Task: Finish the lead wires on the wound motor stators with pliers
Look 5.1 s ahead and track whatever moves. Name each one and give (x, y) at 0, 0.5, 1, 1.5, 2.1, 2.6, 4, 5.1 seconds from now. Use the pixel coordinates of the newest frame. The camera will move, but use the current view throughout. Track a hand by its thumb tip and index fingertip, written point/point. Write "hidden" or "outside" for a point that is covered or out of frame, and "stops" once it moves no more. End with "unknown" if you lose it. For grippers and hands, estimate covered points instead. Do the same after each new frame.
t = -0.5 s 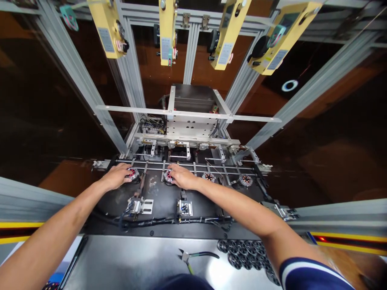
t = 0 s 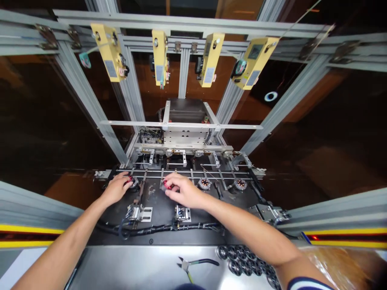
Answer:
red-wire wound stator: (129, 181) (138, 274) outside outside outside outside hidden hidden
red-wire wound stator: (168, 184) (185, 261) outside outside outside outside hidden hidden
copper-wire wound stator: (204, 184) (204, 184) (204, 184) (204, 184) (204, 184) (204, 184) (208, 180) (244, 218)
left hand: (134, 182)/(132, 182) outside outside outside outside outside (205, 186)/(206, 181) (230, 227)/(241, 218)
right hand: (167, 193)/(166, 192) outside outside outside outside outside (243, 186)/(242, 183) (239, 185)/(240, 184)

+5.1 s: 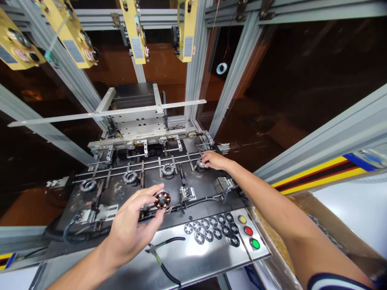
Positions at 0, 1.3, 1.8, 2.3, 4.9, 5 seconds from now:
copper-wire wound stator: (161, 200) outside outside stops
copper-wire wound stator: (204, 163) outside (104, 282) stops
unwound black stator core: hidden hidden (201, 236) (193, 251) (85, 188) (88, 186)
left hand: (159, 211)/(155, 201) outside unknown
right hand: (200, 165)/(202, 164) outside (199, 247)/(195, 241) (188, 265)/(187, 257) (73, 189)/(77, 186) (74, 187)/(77, 182)

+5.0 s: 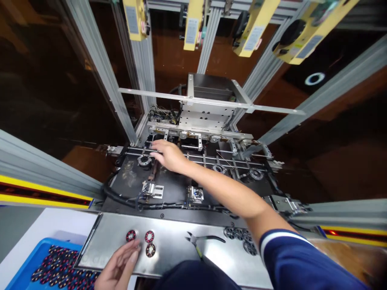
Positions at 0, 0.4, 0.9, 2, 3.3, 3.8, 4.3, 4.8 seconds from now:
unwound black stator core: (229, 232) (232, 231) (232, 238) outside (181, 164) (187, 166) (186, 163) (189, 164)
unwound black stator core: hidden hidden hidden hidden hidden hidden (279, 273) (254, 263)
left hand: (137, 255)/(135, 245) (172, 261)/(166, 247) (206, 279)/(199, 264) outside/(204, 280) (179, 250)/(173, 239) (190, 177)/(189, 166) (188, 173)/(188, 163) (234, 264)/(226, 238)
right hand: (154, 158)/(154, 154) (244, 245)/(238, 235) (238, 254)/(238, 248) outside (179, 166)/(180, 165) (263, 210)/(255, 199) (279, 286)/(272, 272) (251, 273)/(253, 268)

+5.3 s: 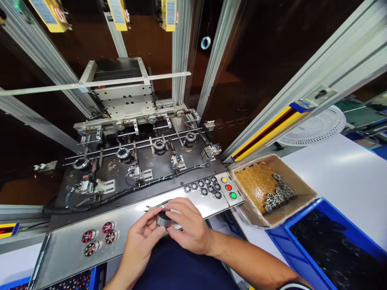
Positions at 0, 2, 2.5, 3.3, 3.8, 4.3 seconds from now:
unwound black stator core: (164, 219) hidden (159, 147) stops
unwound black stator core: (218, 195) (218, 195) (218, 195) (218, 195) (223, 195) (203, 204)

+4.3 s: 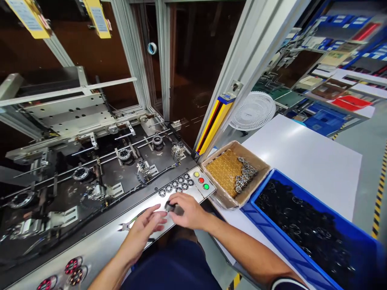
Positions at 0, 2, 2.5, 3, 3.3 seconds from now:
unwound black stator core: (171, 207) (159, 141) (157, 141) stops
right hand: (172, 213)/(170, 207) (153, 141)/(153, 138) (161, 148)/(155, 143) (195, 197)/(197, 183) (199, 203)/(204, 188)

